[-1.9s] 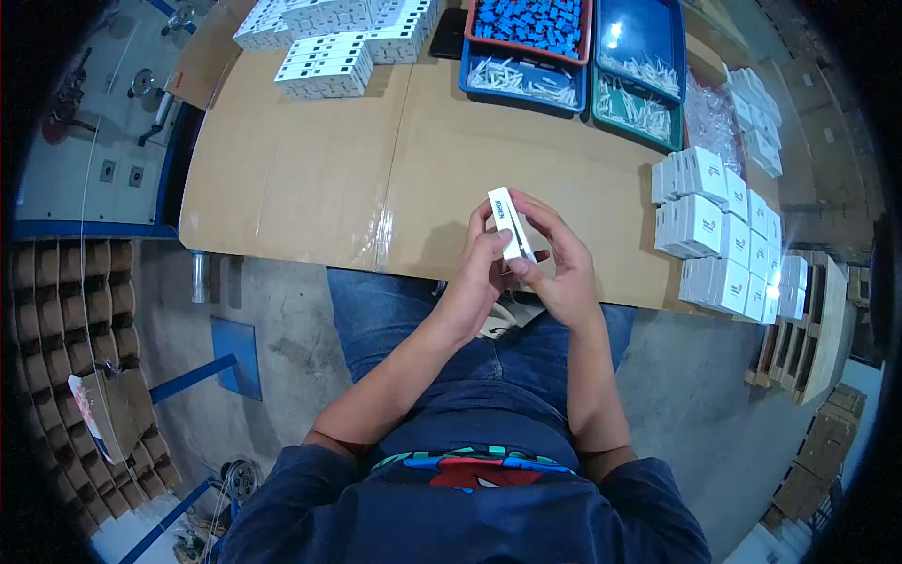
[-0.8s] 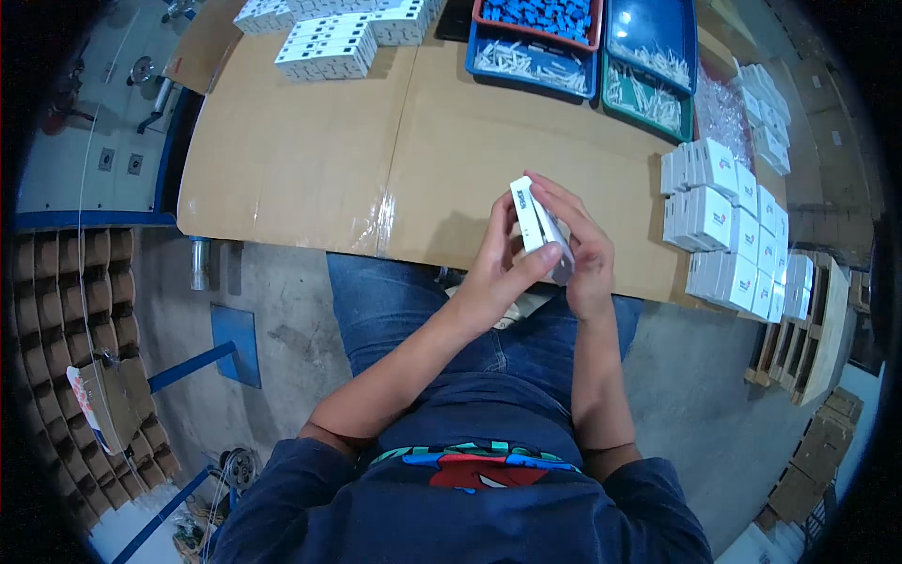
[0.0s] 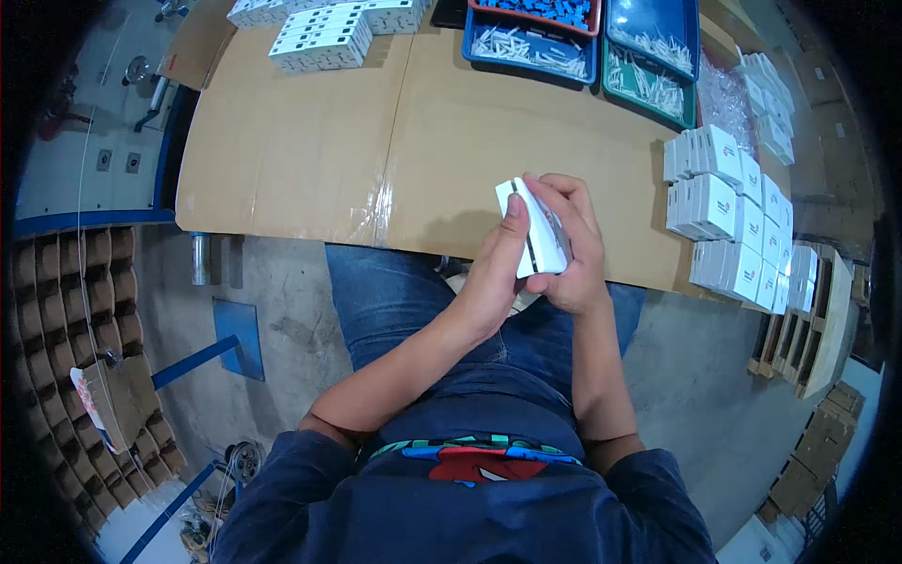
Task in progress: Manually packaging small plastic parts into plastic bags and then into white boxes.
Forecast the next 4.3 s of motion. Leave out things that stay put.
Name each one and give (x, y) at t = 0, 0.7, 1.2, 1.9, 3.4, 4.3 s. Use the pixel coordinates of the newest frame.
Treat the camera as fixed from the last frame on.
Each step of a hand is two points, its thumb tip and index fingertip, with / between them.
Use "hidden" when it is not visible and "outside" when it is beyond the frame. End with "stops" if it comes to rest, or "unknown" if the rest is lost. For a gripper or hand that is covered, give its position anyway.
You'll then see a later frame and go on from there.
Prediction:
white plastic case with lid: (534, 228) (520, 222) (516, 215) (523, 207) (533, 213) (522, 219)
left hand: (509, 194)/(552, 208) (498, 191)/(530, 193) (513, 196)/(504, 178) (479, 185)/(501, 168) (527, 212)/(527, 173) (479, 183)/(528, 198)
right hand: (516, 298)/(527, 181) (557, 272)/(541, 182) (565, 206)/(535, 185) (547, 215)/(527, 183) (522, 274)/(535, 178) (511, 281)/(527, 178)

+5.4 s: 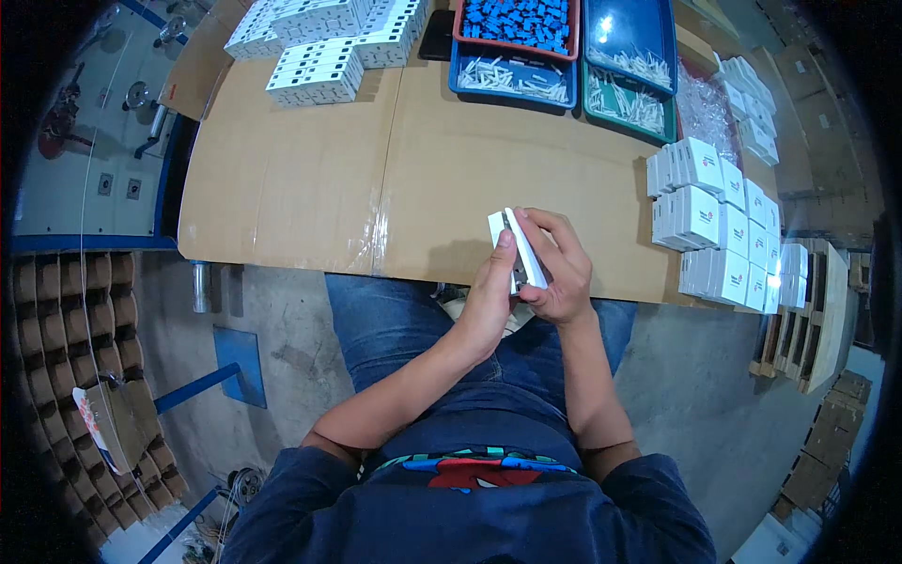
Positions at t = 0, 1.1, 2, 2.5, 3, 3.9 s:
white plastic case with lid: (517, 250) (521, 230) (492, 245) (495, 246) (497, 236) (513, 257)
left hand: (500, 231)/(536, 234) (540, 279)/(495, 187) (507, 240)/(480, 193) (501, 231)/(482, 193) (468, 223)/(478, 195) (479, 220)/(531, 228)
right hand: (511, 300)/(520, 213) (526, 261)/(521, 198) (515, 256)/(496, 214) (513, 254)/(497, 210) (501, 270)/(500, 211) (513, 297)/(509, 219)

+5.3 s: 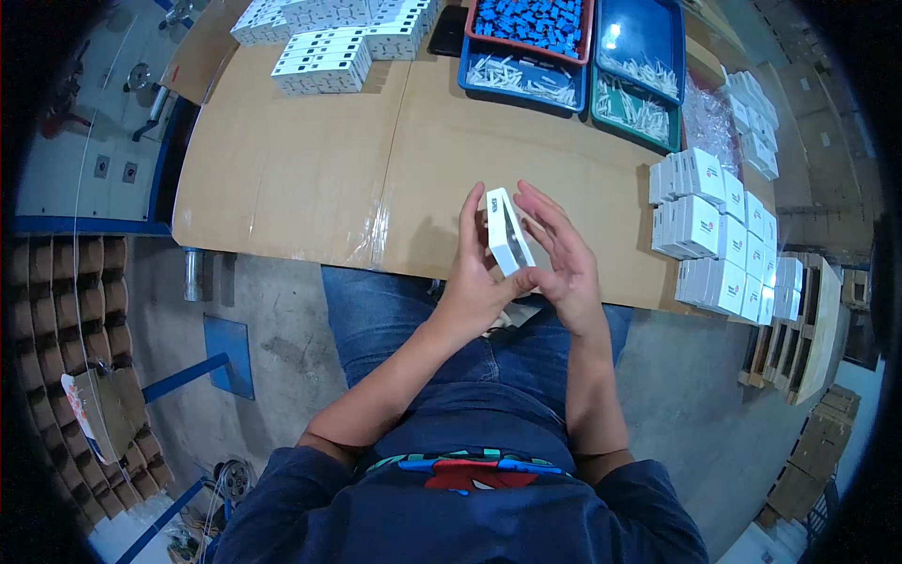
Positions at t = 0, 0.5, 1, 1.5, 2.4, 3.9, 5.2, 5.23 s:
white plastic case with lid: (507, 231) (526, 237) (531, 254) (535, 257) (513, 242) (517, 255) stops
left hand: (533, 258)/(480, 188) (528, 278)/(507, 188) (526, 245)/(541, 227) (535, 248)/(546, 221) (485, 213)/(528, 221) (496, 224)/(534, 233) (507, 227)/(531, 228) (507, 228)/(530, 226)
right hand: (544, 280)/(528, 196) (517, 294)/(539, 197) (528, 305)/(529, 211) (547, 281)/(541, 214) (508, 276)/(517, 205) (521, 293)/(521, 216) (492, 295)/(512, 206) (496, 294)/(514, 206)

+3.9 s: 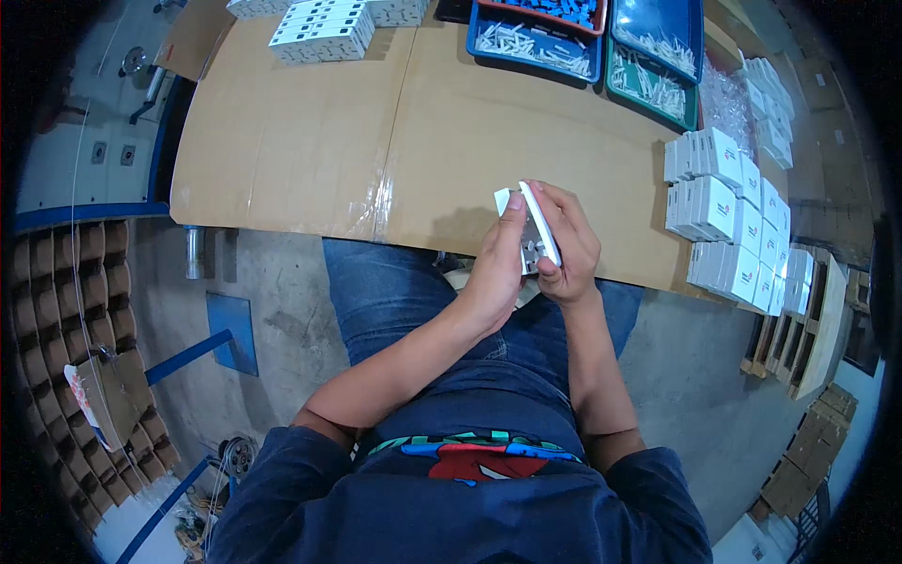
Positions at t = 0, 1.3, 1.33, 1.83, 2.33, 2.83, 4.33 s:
white plastic case with lid: (530, 228) (527, 223) (528, 223) (534, 229) (525, 220) (505, 217) (537, 213)
left hand: (508, 194)/(547, 206) (520, 198)/(545, 200) (520, 198)/(544, 198) (524, 212)/(537, 190) (507, 190)/(535, 197) (471, 181)/(525, 198) (485, 176)/(579, 190)
right hand: (535, 269)/(534, 186) (503, 270)/(526, 175) (507, 269)/(528, 176) (544, 250)/(538, 188) (543, 248)/(528, 174) (579, 196)/(554, 196) (599, 212)/(579, 177)

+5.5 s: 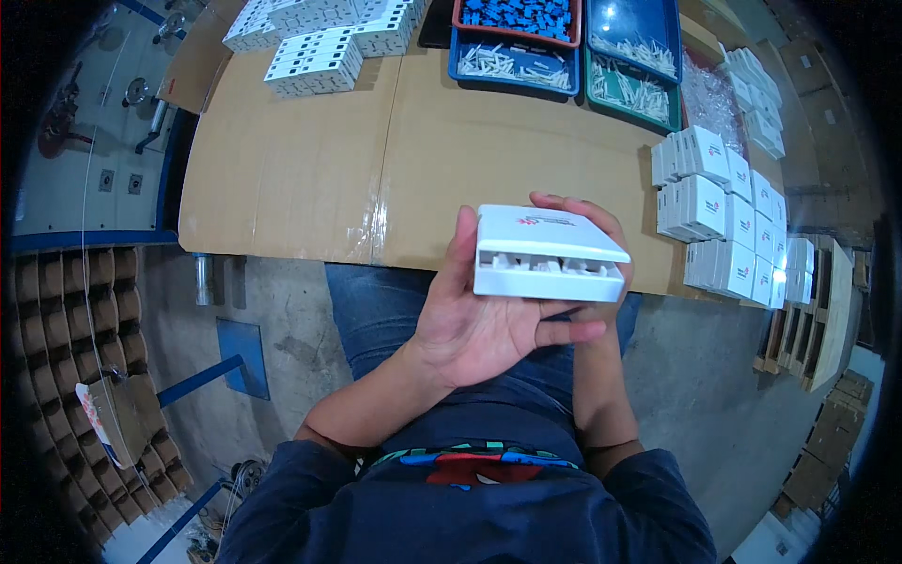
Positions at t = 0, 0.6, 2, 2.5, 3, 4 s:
white plastic case with lid: (547, 254) (497, 217) (501, 233) (501, 229) (493, 213) (494, 219)
left hand: (447, 201)/(570, 210) (487, 202)/(485, 180) (503, 224)/(496, 193) (497, 211)/(493, 189) (448, 177)/(502, 194) (449, 188)/(496, 190)
right hand: (605, 270)/(561, 196) (528, 235)/(530, 189) (506, 242)/(509, 200) (513, 232)/(510, 189) (560, 213)/(557, 217) (502, 251)/(525, 186)

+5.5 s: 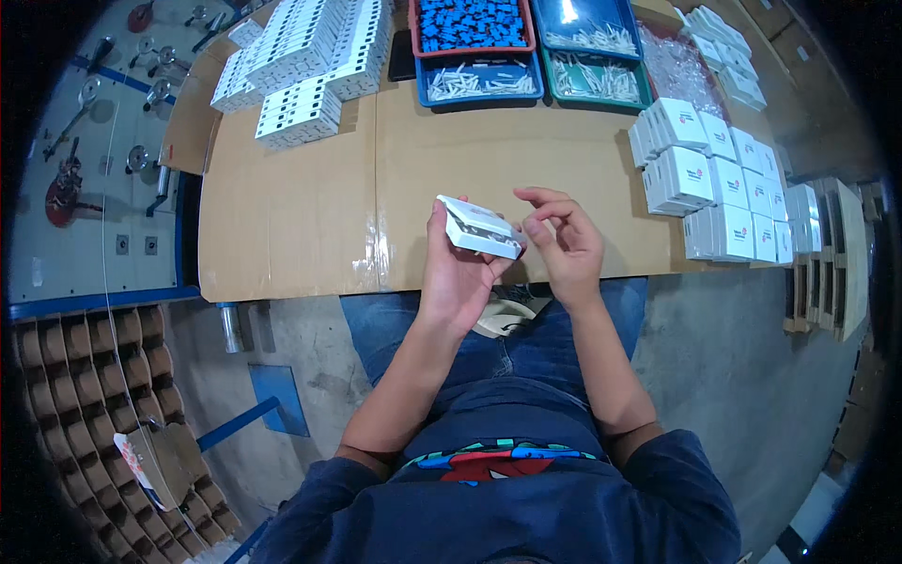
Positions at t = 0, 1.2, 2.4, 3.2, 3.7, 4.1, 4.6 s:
white plastic case with lid: (479, 228) (473, 235) (499, 235) (493, 242) (484, 233) (480, 237) (469, 226)
left hand: (431, 204)/(471, 198) (416, 212)/(480, 207) (474, 220)/(515, 221) (470, 226)/(510, 224) (445, 206)/(502, 206) (434, 211)/(483, 207) (464, 226)/(463, 194)
right hand: (519, 232)/(528, 210) (511, 235)/(505, 198) (497, 269)/(496, 205) (502, 260)/(486, 211) (504, 261)/(499, 198) (512, 237)/(494, 217) (529, 225)/(520, 185)

